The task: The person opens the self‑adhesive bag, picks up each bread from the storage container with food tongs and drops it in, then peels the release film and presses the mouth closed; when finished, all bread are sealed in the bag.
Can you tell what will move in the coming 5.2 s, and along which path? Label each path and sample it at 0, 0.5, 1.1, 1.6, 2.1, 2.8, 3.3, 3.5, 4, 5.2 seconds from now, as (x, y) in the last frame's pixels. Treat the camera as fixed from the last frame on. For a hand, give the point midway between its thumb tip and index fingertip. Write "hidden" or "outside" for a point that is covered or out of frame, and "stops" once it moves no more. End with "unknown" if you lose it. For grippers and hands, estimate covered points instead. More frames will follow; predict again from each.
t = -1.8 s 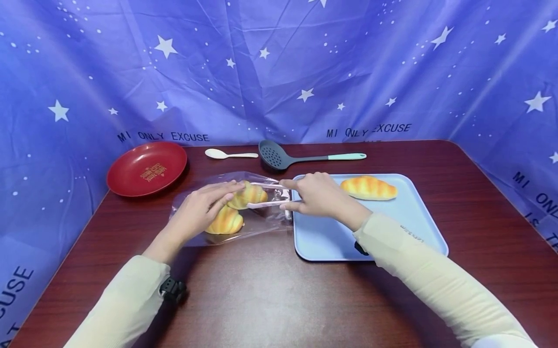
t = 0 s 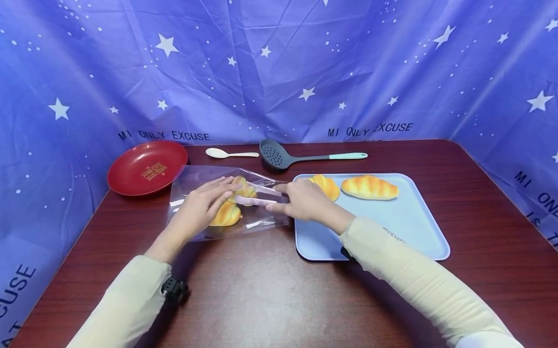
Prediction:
pink food tongs: (265, 195) (269, 207) (267, 201) (260, 204) (274, 205) (279, 202) (324, 190) (351, 182) (401, 179) (411, 191)
clear self-adhesive plastic bag: (230, 203) (234, 209) (234, 213) (229, 214) stops
small golden croissant: (239, 190) (238, 203) (241, 201) (236, 202) stops
small golden croissant: (222, 214) (220, 226) (221, 227) (217, 228) stops
right hand: (273, 199) (275, 211) (274, 203) (270, 206) (279, 207) (292, 206) (335, 192) (359, 184) (410, 182) (420, 193)

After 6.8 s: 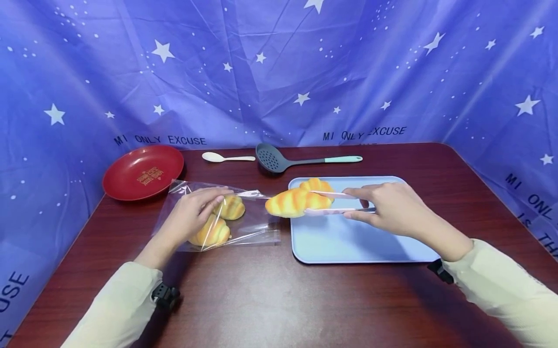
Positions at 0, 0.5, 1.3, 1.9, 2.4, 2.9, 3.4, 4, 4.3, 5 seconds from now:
pink food tongs: (340, 203) (331, 211) (292, 219) (289, 215) (281, 219) (280, 218) (291, 221) (287, 224) (289, 225) (290, 230)
long striped bread roll: (298, 203) (290, 215) (255, 222) (250, 214) (243, 220) (242, 217) (253, 224) (248, 225) (250, 226) (251, 230)
left hand: (230, 197) (232, 197) (238, 205) (234, 201) (232, 199) (233, 200) (231, 202) (234, 212) stops
right hand: (349, 206) (337, 213) (301, 220) (299, 218) (290, 221) (290, 220) (299, 223) (295, 227) (298, 228) (298, 232)

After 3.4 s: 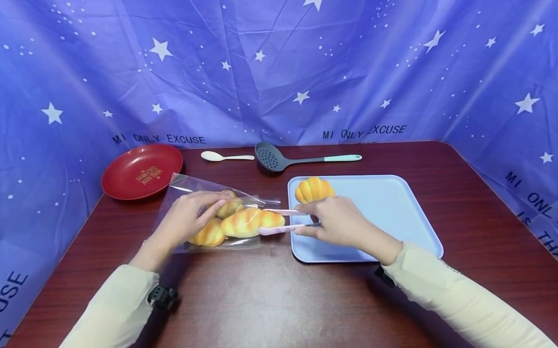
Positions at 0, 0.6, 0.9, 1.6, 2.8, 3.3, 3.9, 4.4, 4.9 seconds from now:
pink food tongs: (290, 220) (287, 223) (288, 224) (290, 229) (290, 220) (303, 225) (302, 232) (291, 232) (291, 241)
clear self-adhesive plastic bag: (218, 217) (214, 219) (214, 220) (215, 218) (226, 222) (226, 227) (222, 228) (219, 221) (220, 227)
long striped bread roll: (252, 223) (247, 224) (250, 226) (250, 230) (254, 220) (263, 229) (261, 235) (252, 231) (250, 243)
small golden croissant: (207, 233) (207, 233) (207, 233) (207, 233) (219, 240) (217, 242) (215, 242) (208, 234) (209, 237)
left hand: (230, 201) (233, 211) (235, 212) (236, 210) (243, 204) (244, 212) (246, 215) (237, 196) (242, 210)
right hand: (299, 223) (295, 226) (297, 227) (298, 231) (302, 222) (313, 227) (310, 233) (301, 236) (302, 244)

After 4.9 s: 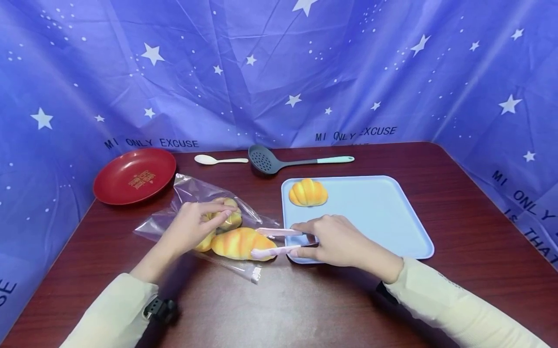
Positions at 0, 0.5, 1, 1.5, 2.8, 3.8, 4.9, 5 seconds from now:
pink food tongs: (284, 242) (289, 237) (297, 226) (300, 223) (291, 226) (266, 222) (252, 217) (251, 215)
long striped bread roll: (243, 245) (251, 242) (251, 240) (250, 233) (242, 225) (221, 220) (211, 215) (210, 213)
left hand: (235, 212) (234, 199) (223, 191) (213, 185) (226, 205) (223, 200) (220, 195) (218, 191)
right hand: (295, 244) (298, 239) (306, 228) (309, 226) (300, 228) (276, 224) (262, 218) (262, 216)

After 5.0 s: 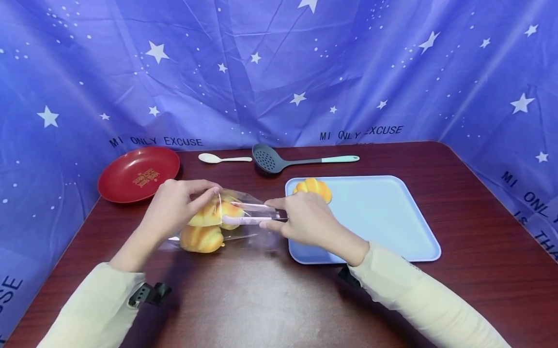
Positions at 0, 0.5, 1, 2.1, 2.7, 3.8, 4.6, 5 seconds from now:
pink food tongs: (255, 215) (257, 217) (247, 219) (247, 216) (241, 222) (241, 224) (319, 190) (352, 182)
long striped bread roll: (214, 213) (214, 219) (208, 218) (207, 214) hidden (198, 230) (195, 238) (195, 238)
small golden croissant: (201, 238) (207, 244) (201, 240) (202, 238) (206, 242) (208, 243) stops
left hand: (222, 191) (230, 197) (228, 197) (223, 191) (232, 198) (225, 194) (224, 195) (228, 198)
right hand: (266, 216) (267, 218) (262, 230) (259, 223) (252, 223) (251, 226) (329, 193) (361, 182)

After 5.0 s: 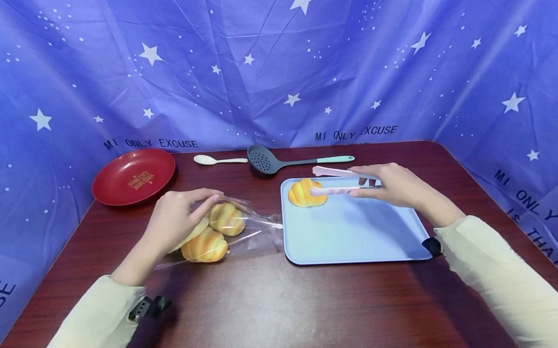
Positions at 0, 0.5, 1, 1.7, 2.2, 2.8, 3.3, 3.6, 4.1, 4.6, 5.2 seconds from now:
pink food tongs: (346, 182) (348, 187) (345, 190) (337, 192) (337, 189) (336, 202) (330, 217) (318, 216) (313, 215) (307, 227) (293, 221)
small golden croissant: (307, 193) (307, 193) (308, 193) (303, 192) (300, 188) (292, 202) (289, 222) (280, 224) (277, 224) (268, 234) (255, 227)
left hand: (222, 199) (237, 213) (240, 210) (236, 204) (227, 197) (226, 199) (231, 206) stops
right hand: (355, 182) (357, 188) (354, 190) (346, 193) (346, 191) (346, 203) (341, 220) (328, 218) (322, 215) (318, 228) (302, 222)

